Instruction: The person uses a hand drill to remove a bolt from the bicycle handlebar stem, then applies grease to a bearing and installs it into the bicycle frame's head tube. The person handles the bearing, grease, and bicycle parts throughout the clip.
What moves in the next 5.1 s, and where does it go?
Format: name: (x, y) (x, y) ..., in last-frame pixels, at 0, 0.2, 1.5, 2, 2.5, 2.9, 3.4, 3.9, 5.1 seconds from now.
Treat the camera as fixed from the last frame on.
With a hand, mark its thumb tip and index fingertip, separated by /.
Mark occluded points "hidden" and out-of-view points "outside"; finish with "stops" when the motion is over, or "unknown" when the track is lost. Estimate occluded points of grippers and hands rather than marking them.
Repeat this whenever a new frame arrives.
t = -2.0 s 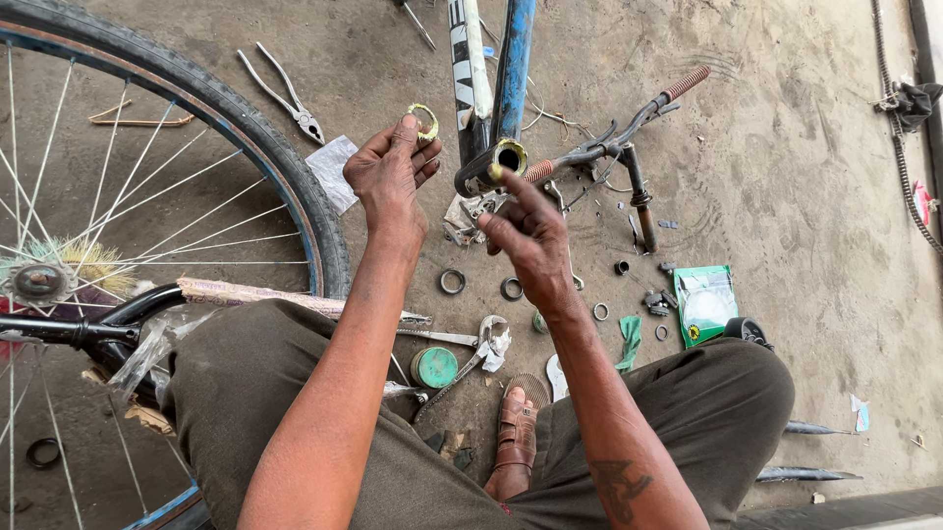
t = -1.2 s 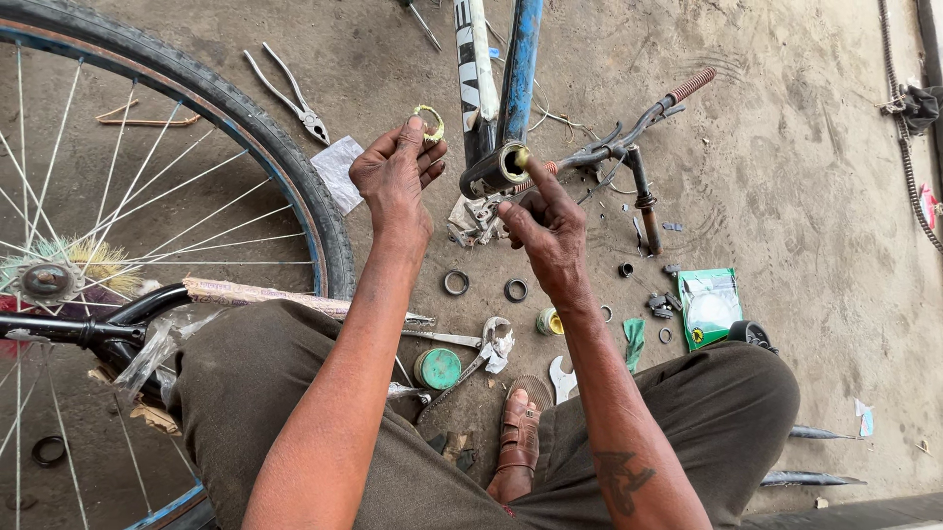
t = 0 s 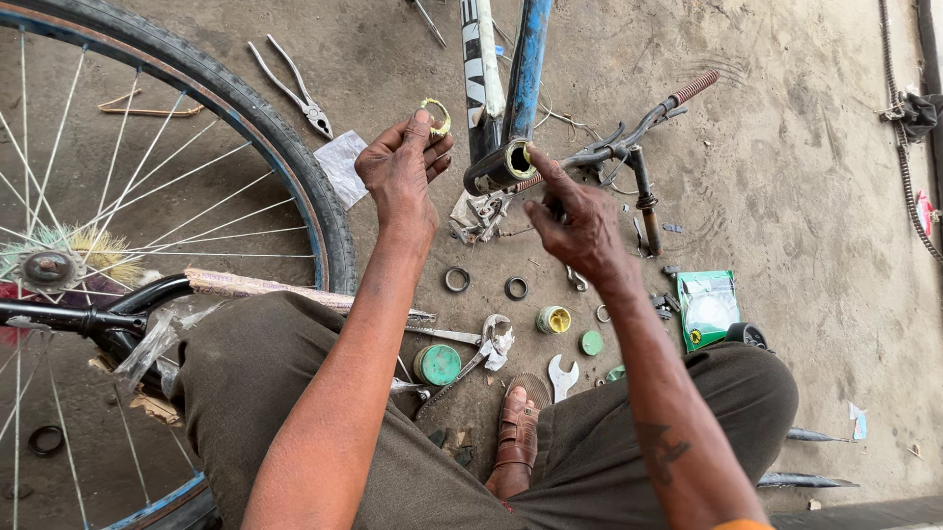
greased yellow ball bearing ring: (435, 118) (436, 118) (440, 115) (479, 109) (495, 122) (501, 128) (503, 131) (493, 116) (444, 100)
left hand: (423, 118)/(429, 121) (424, 116)/(429, 120) (427, 114)/(433, 116) (459, 110)/(470, 111) (471, 117)/(485, 117) (477, 123)/(488, 121) (479, 124)/(490, 121) (470, 113)/(481, 114) (418, 100)/(432, 102)
right hand: (528, 207)/(534, 149) (557, 209)/(536, 150) (556, 229)/(536, 178) (539, 213)/(547, 144) (560, 182)/(533, 108) (565, 190)/(529, 114) (553, 186)/(539, 102) (557, 203)/(577, 122) (504, 258)/(502, 244)

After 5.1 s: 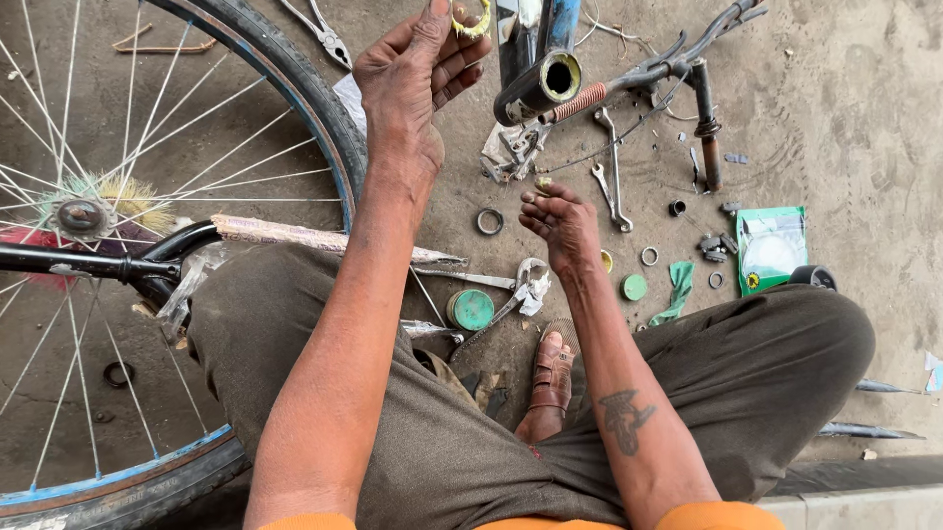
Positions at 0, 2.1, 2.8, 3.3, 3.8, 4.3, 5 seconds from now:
greased yellow ball bearing ring: (470, 15) outside outside outside (515, 73) (490, 67) (493, 69)
dark metal headset race ring: (489, 222) hidden hidden (764, 102) (796, 114) (803, 112) (789, 112)
left hand: (440, 16)/(457, 20) outside outside outside (507, 78)/(501, 77) (479, 48)/(484, 67) (489, 53)/(489, 64)
right hand: (541, 200)/(538, 184) (591, 102)/(610, 67) unknown

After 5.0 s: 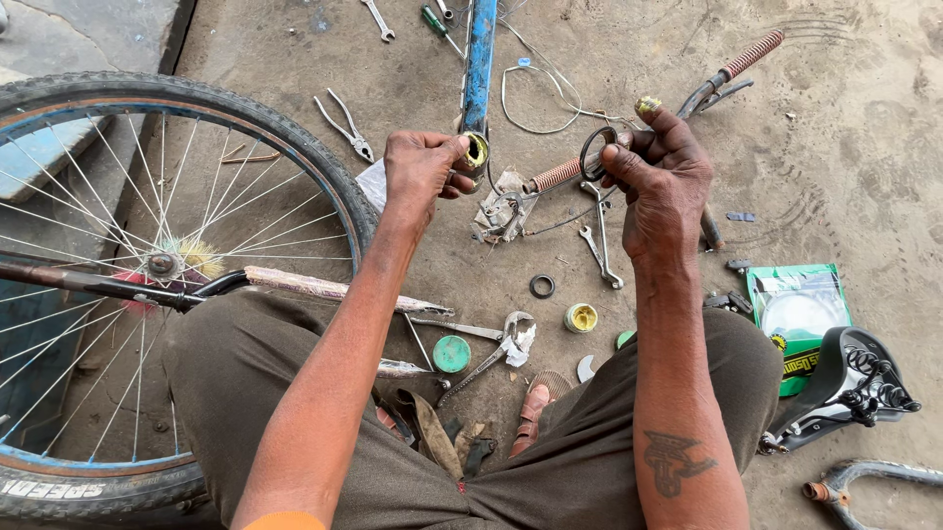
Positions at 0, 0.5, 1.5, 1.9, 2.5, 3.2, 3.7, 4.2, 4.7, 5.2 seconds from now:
left hand: (466, 138)/(469, 147) (463, 135)/(459, 140) (461, 171)/(462, 145) (469, 173)/(469, 163) (474, 183)/(476, 168) (480, 174)/(480, 157) (483, 170)/(481, 135) (484, 171)/(482, 131) (495, 171)/(483, 129) (486, 204)/(479, 142)

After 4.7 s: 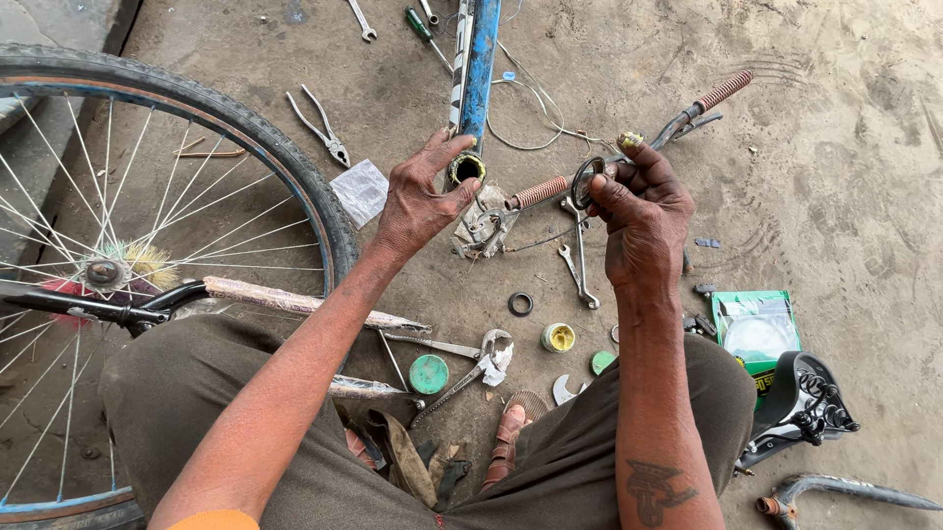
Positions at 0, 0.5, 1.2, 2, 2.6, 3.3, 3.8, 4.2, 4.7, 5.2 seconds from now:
dark metal headset race ring: (588, 183) (591, 180) (592, 180) (587, 183) (521, 214) (509, 214) (499, 207) (492, 204) (494, 189) (497, 198)
left hand: (478, 185)/(468, 141) (468, 219)/(464, 156) (471, 217)/(465, 150) (455, 182)/(426, 113) (527, 254)/(518, 178) (496, 207)/(507, 214) (485, 204)/(497, 204) (479, 201)/(486, 201) (472, 197)/(484, 185) (472, 204)/(484, 196)
right hand: (602, 177)/(623, 141) (604, 178)/(625, 140) (603, 176)/(624, 140) (600, 179)/(619, 142) (537, 212)/(562, 161) (554, 213)/(577, 157) (568, 280)/(520, 197) (551, 270)/(514, 240) (548, 260)/(515, 189) (489, 297)/(497, 222)

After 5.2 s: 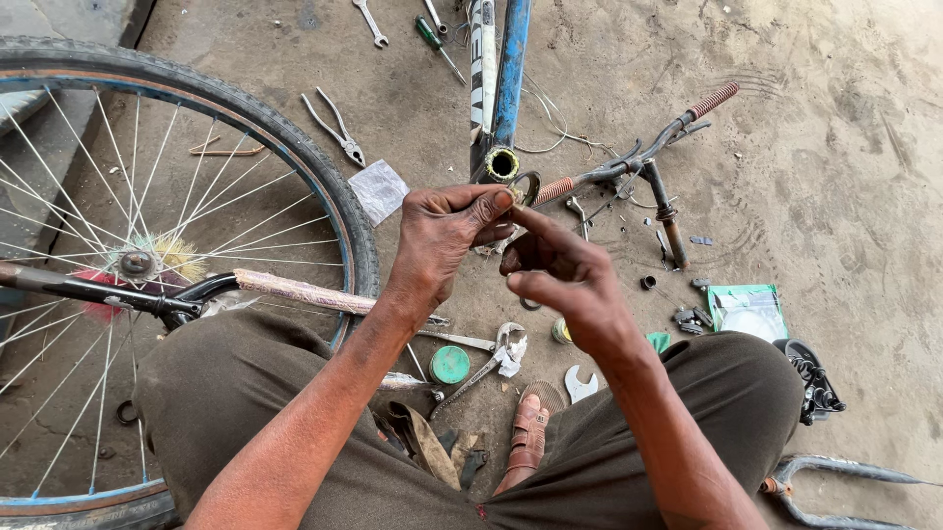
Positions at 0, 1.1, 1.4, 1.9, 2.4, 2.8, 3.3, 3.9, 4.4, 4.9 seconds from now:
dark metal headset race ring: (523, 191) (521, 223) (521, 223) (521, 201) (532, 182) (552, 239) (539, 234) (525, 223) (522, 208) (540, 208)
left hand: (502, 196)/(509, 190) (505, 201)/(512, 221) (507, 203)/(512, 215) (506, 187)/(513, 199) (510, 190)/(517, 184) (541, 234)/(547, 232) (526, 220)/(529, 233) (520, 215)/(524, 217) (512, 209)/(516, 203) (536, 219)/(536, 210)
right hand: (517, 285)/(521, 215) (578, 269)/(534, 209) (556, 294)/(540, 263) (554, 283)/(561, 222) (548, 258)/(567, 206) (573, 224)/(576, 167) (606, 242)/(557, 208) (544, 287)/(532, 243) (534, 286)/(523, 229) (526, 295)/(537, 221)

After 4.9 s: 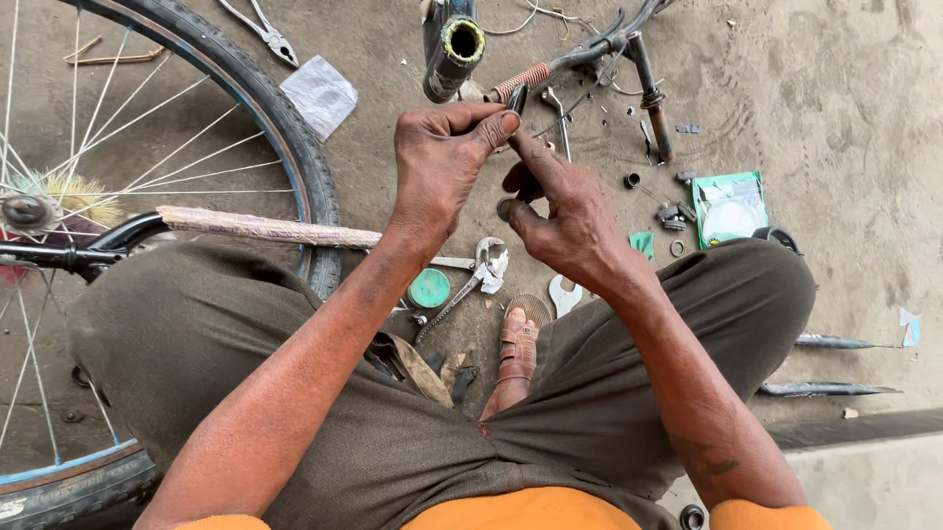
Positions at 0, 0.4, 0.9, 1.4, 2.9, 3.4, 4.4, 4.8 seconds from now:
dark metal headset race ring: (514, 105) (545, 103) (491, 206) (458, 220) (426, 222) (436, 221) (440, 156) (424, 157)
thin silver washer ring: (609, 229) (609, 229) (609, 229) (609, 229) (604, 243) (602, 242) (613, 106) (621, 17)
left hand: (510, 119)/(509, 108) (539, 109)/(537, 98) (494, 197)/(486, 199) (455, 213)/(449, 217) (425, 217)/(423, 222) (434, 217)/(433, 224) (447, 160)/(434, 167) (436, 168)/(422, 170)
right hand: (504, 209)/(511, 122) (668, 148)/(675, 97) (677, 223)/(673, 198) (558, 273)/(568, 241) (600, 260)/(621, 217) (602, 258)/(615, 220) (666, 108)/(669, 91) (651, 54)/(644, 57)

